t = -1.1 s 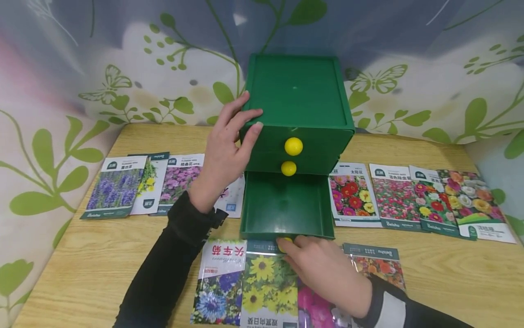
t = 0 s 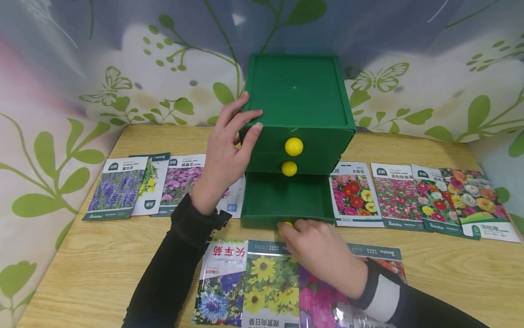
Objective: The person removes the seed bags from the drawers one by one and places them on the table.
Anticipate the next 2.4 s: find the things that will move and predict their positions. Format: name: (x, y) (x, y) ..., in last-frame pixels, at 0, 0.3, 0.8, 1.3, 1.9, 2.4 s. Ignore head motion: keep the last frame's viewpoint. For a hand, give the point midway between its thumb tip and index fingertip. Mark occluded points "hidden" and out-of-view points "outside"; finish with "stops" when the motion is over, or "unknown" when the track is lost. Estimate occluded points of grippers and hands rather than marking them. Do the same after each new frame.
green plastic drawer with yellow knob: (288, 200) (288, 195) (289, 192) (289, 189) (289, 185) (288, 182)
right hand: (281, 232) (281, 225) (282, 218) (283, 210) (282, 201) (282, 195)

